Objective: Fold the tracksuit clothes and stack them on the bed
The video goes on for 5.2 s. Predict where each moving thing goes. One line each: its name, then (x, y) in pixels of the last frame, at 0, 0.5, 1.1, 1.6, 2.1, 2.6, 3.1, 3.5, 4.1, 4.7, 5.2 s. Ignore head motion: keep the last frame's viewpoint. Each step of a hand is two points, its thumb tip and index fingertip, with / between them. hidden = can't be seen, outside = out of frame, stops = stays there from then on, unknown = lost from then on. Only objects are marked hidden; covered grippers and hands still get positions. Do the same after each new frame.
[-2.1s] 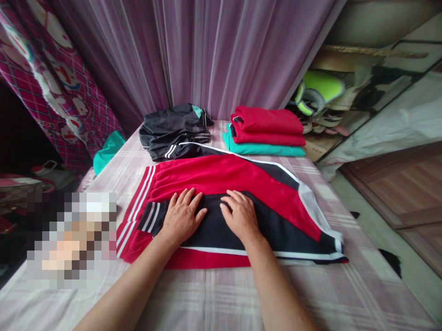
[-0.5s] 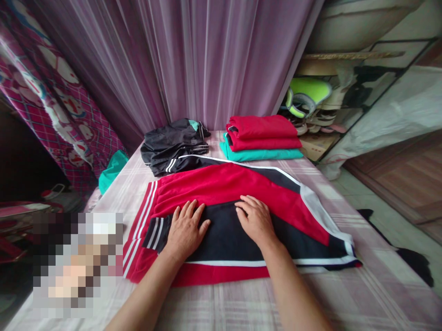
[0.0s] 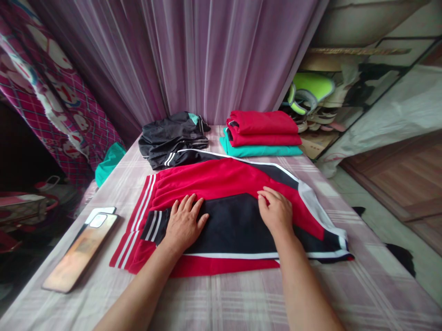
left hand: (206, 214)/(203, 199) (205, 213)/(202, 199) (164, 172)/(162, 172) (165, 168)/(165, 167) unknown
right hand: (260, 197)/(255, 194) (249, 199)/(243, 199) stops

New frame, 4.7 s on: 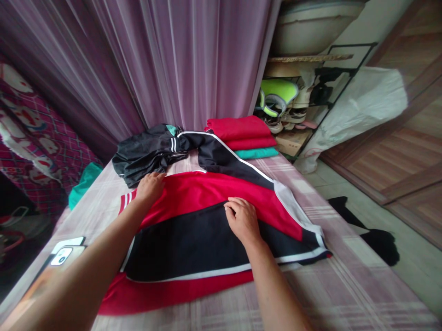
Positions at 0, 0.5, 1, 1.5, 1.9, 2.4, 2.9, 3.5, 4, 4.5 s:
left hand: (164, 181)/(166, 176) (159, 180)/(159, 175) (159, 199)/(160, 193) (166, 202)/(159, 191) (168, 202)/(159, 192) (181, 215)/(181, 203) (195, 235)/(197, 220) (185, 237)/(179, 219) (136, 235)/(140, 228) (112, 246)/(106, 249)
right hand: (228, 206)/(222, 207) (228, 207)/(223, 207) (229, 205)/(226, 197) (249, 188)/(250, 182) (235, 191)/(234, 181) (222, 209)/(216, 207) (209, 230)/(206, 223) (234, 216)/(231, 212) (231, 218)/(227, 215) (231, 217)/(226, 215)

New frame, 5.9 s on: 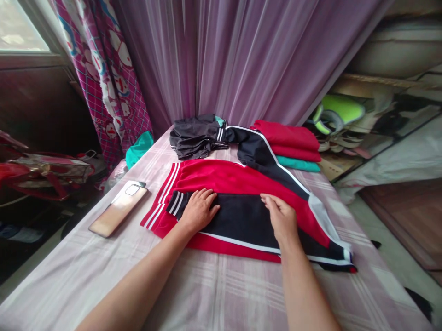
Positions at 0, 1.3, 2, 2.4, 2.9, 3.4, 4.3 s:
right hand: (266, 197)/(262, 195) (277, 193)/(267, 188) (282, 190)/(283, 208) (275, 189)/(278, 207) (254, 196)/(255, 206) (261, 193)/(262, 207) (256, 192)/(257, 206)

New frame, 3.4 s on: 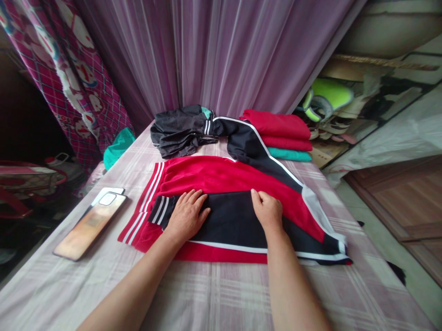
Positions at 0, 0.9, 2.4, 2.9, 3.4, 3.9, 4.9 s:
left hand: (209, 208)/(208, 196) (208, 209)/(209, 191) (206, 206)/(194, 216) (205, 205)/(200, 217) (206, 209)/(204, 214) (206, 211)/(205, 214) (206, 209)/(201, 216)
right hand: (253, 190)/(255, 204) (248, 189)/(249, 203) (247, 190)/(248, 202) (247, 191)/(248, 202) (248, 190)/(249, 202) (248, 191)/(250, 198) (235, 201)/(240, 211)

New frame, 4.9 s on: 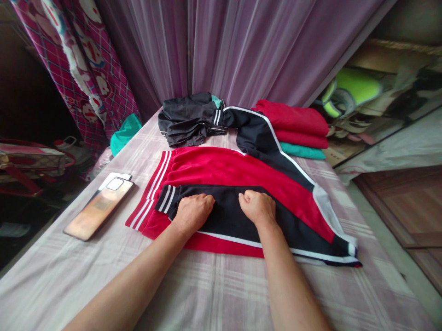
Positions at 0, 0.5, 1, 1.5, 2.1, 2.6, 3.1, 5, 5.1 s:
left hand: (212, 201)/(207, 208) (216, 201)/(206, 207) (210, 195)/(207, 196) (212, 196)/(204, 207) (204, 199)/(204, 207) (207, 201)/(206, 207) (209, 198)/(207, 201) (213, 197)/(211, 191) (213, 197)/(211, 191)
right hand: (241, 195)/(246, 205) (241, 194)/(246, 205) (249, 187)/(248, 191) (251, 188)/(252, 201) (256, 193)/(262, 201) (255, 193)/(260, 201) (247, 188)/(251, 196) (290, 184)/(285, 185) (276, 184)/(272, 186)

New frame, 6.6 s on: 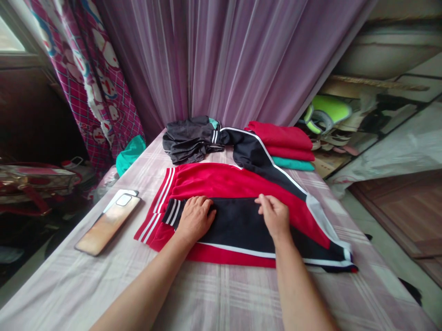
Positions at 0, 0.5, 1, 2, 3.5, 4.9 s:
left hand: (214, 210)/(213, 205) (214, 210)/(213, 206) (214, 210)/(212, 206) (213, 208)/(211, 207) (180, 202)/(179, 196) (218, 215)/(215, 199)
right hand: (260, 195)/(256, 202) (245, 200)/(243, 209) (243, 201)/(242, 211) (241, 200)/(240, 207) (248, 201)/(244, 210) (230, 212)/(230, 199)

